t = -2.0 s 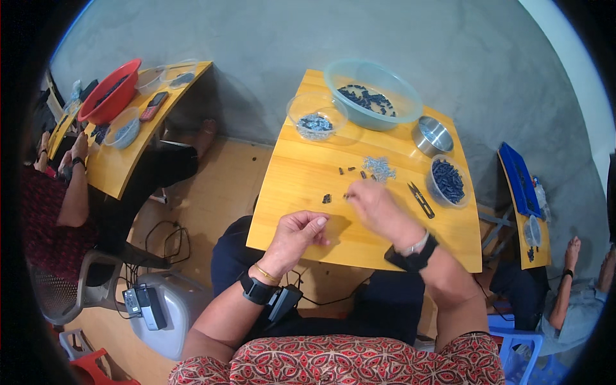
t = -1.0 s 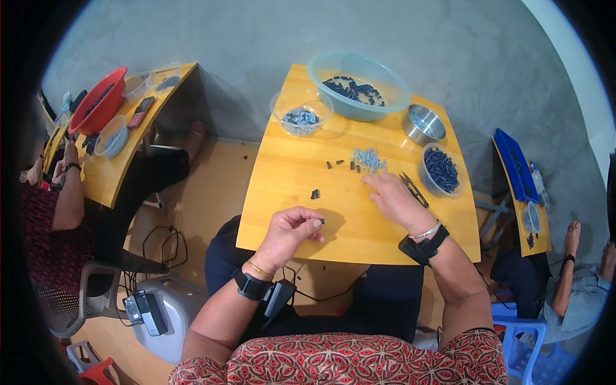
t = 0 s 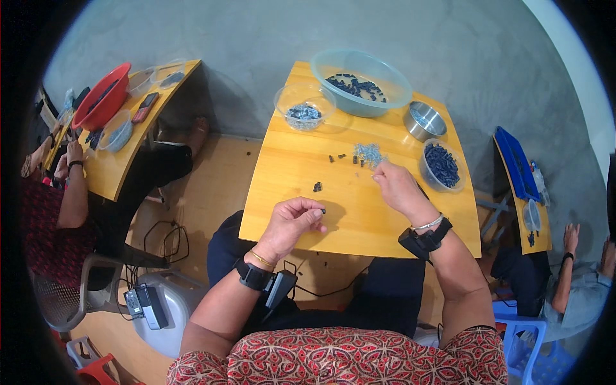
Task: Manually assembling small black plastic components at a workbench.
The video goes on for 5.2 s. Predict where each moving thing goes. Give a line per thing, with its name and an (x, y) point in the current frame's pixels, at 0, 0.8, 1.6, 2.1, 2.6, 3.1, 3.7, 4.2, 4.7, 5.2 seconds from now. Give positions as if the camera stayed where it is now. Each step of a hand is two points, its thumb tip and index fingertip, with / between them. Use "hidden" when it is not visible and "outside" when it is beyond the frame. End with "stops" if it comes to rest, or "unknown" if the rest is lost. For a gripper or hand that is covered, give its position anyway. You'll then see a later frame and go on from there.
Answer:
black plastic housing: (322, 211) (324, 211) (336, 220) (345, 245) (335, 276) (345, 278) (344, 277) (347, 278) (351, 279) (355, 279)
tiny silver metal spring: hidden hidden (371, 214) (378, 244) (371, 275) (353, 276) (356, 279) (365, 283) (369, 278) hidden
left hand: (317, 214)/(322, 212) (317, 214)/(323, 210) (327, 223)/(335, 216) (335, 248)/(345, 240) (320, 274)/(339, 276) (333, 279)/(345, 274) (334, 281)/(345, 270) (341, 287)/(350, 272) (341, 285)/(352, 277) (346, 287)/(354, 279)
right hand: (376, 181)/(378, 179) (346, 182)/(347, 178) (373, 216)/(371, 211) (384, 245)/(378, 239) (379, 272)/(374, 271) (359, 275)/(352, 274) (360, 278)/(354, 277) (369, 283)/(367, 280) (369, 280)/(370, 278) (366, 282)/(368, 285)

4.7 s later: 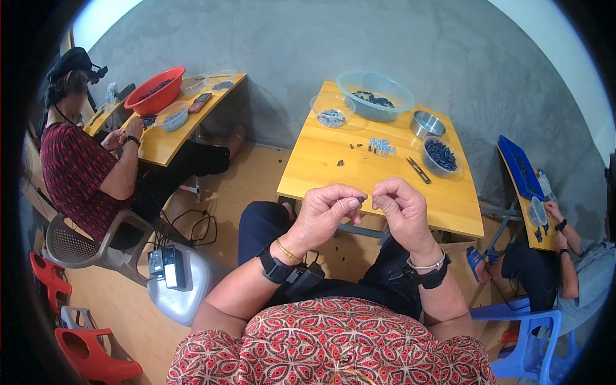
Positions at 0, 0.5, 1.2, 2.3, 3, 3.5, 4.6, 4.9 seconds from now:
black plastic housing: (361, 199) (364, 202) (364, 197) (360, 197) (347, 190) (327, 178) (339, 179) (341, 181)
small black plastic plug: (351, 146) (351, 146) (351, 146) (351, 146) (351, 146) (351, 146) (356, 174) (353, 177)
left hand: (354, 203)/(362, 199) (358, 208)/(364, 204) (355, 201)/(361, 201) (352, 201)/(356, 203) (342, 194)/(345, 195) (323, 181)/(328, 180) (333, 182)/(340, 179) (335, 185)/(342, 180)
right hand: (374, 200)/(375, 197) (372, 201)/(373, 201) (369, 196)/(367, 196) (370, 214)/(362, 183) (363, 196)/(358, 176) (372, 148)/(373, 149) (358, 173)/(357, 177) (357, 177)/(356, 177)

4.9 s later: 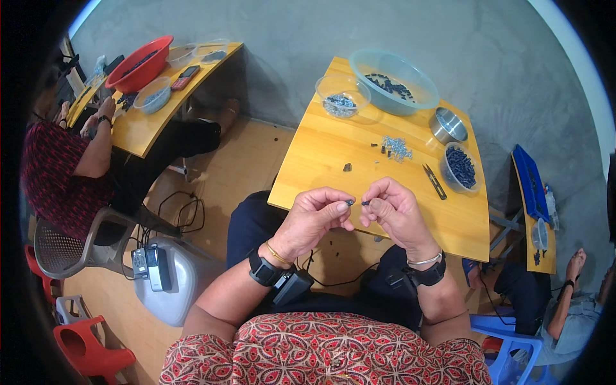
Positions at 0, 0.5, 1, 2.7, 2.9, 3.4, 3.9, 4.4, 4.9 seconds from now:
black plastic housing: (349, 202) (350, 204) (351, 208) (353, 201) (358, 203) (363, 206) (361, 200) (358, 194) (356, 187)
left hand: (341, 207)/(350, 201) (343, 209)/(351, 202) (345, 212)/(352, 208) (352, 206)/(358, 201) (358, 208)/(361, 203) (359, 212)/(358, 208) (354, 212)/(351, 215) (353, 213)/(351, 217) (354, 190)/(354, 195)
right hand: (371, 201)/(368, 200) (368, 203)/(368, 204) (361, 211)/(364, 210) (363, 213)/(365, 210) (366, 211)/(366, 209) (377, 186)/(375, 183) (363, 188)/(360, 190) (361, 189)/(360, 193) (362, 202)/(365, 192)

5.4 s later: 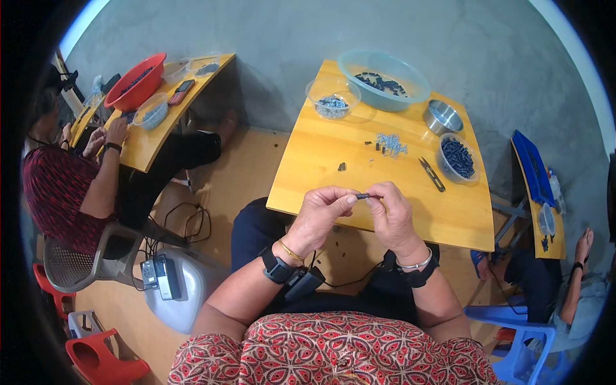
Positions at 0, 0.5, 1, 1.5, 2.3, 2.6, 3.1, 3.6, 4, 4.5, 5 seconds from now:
black plastic housing: (377, 146) (377, 146) (377, 146) (377, 146) (377, 148) (376, 147) (384, 145) (375, 183) (365, 192) (358, 206) (345, 194)
left hand: (352, 198)/(355, 199) (353, 202)/(354, 205) (335, 196)/(341, 201) (319, 187)/(326, 192) (321, 188)/(329, 189) (320, 189)/(329, 188) (322, 189)/(331, 190) (348, 195)/(357, 194) (358, 200)/(365, 196) (355, 213)/(360, 207) (339, 200)/(343, 199)
right hand: (371, 200)/(372, 195) (373, 197)/(373, 191) (461, 152)/(462, 149) (353, 169)/(351, 162) (384, 152)/(382, 147) (382, 153)/(381, 150) (384, 146)/(384, 147) (378, 187)/(375, 182) (369, 196)/(366, 189) (365, 210)/(366, 205) (387, 164)/(386, 162)

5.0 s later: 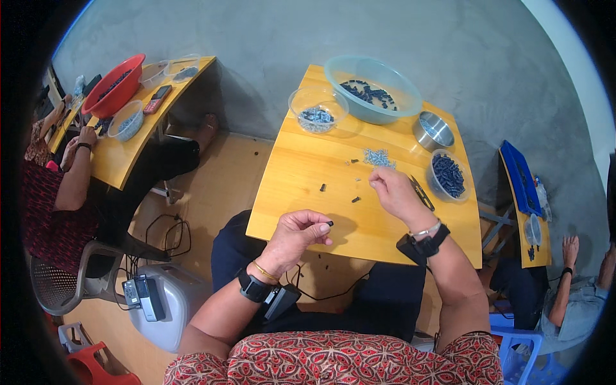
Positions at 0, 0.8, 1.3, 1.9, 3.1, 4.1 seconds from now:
black plastic housing: (330, 223) (335, 224) (342, 231) (341, 235) (339, 242) (321, 227)
small black plastic plug: (356, 199) (356, 199) (356, 199) (356, 199) (356, 199) (349, 210)
tiny silver metal spring: hidden (361, 207) (360, 226) (347, 234) hidden hidden
left hand: (323, 227)/(328, 225) (328, 227)/(334, 222) (333, 233)/(339, 225) (334, 236)/(339, 230) (330, 240)/(334, 239) (316, 229)/(322, 224)
right hand: (374, 185)/(374, 182) (363, 209)/(361, 209) (363, 229)/(362, 223) (353, 234)/(351, 232) (348, 258)/(339, 232) (350, 216)/(349, 211)

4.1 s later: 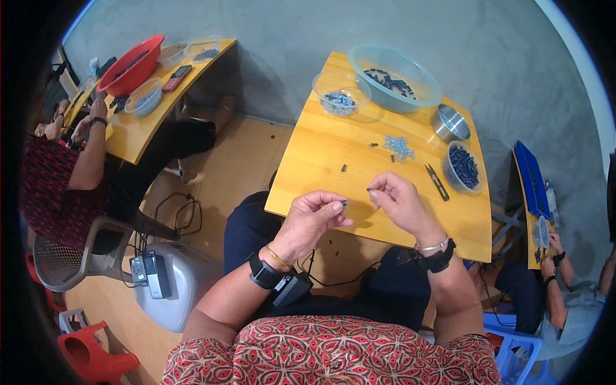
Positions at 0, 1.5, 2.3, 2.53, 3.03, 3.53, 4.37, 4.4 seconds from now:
black plastic housing: (344, 203) (353, 216) (359, 214) (361, 214) (357, 214) (360, 214) (364, 208) (364, 207)
small black plastic plug: (370, 191) (359, 219) (365, 216) (367, 216) (362, 216) (365, 217) (371, 208) (371, 208)
left hand: (337, 206)/(343, 202) (346, 220)/(351, 215) (351, 218)/(355, 211) (354, 218)/(359, 210) (347, 211)/(356, 214) (349, 211)/(357, 212) (362, 212)/(363, 209) (363, 213)/(363, 209)
right hand: (370, 197)/(369, 193) (365, 222)/(363, 221) (368, 219)/(368, 211) (366, 221)/(368, 215) (368, 224)/(369, 219) (366, 223)/(368, 219) (377, 210)/(375, 206) (378, 208)/(376, 205)

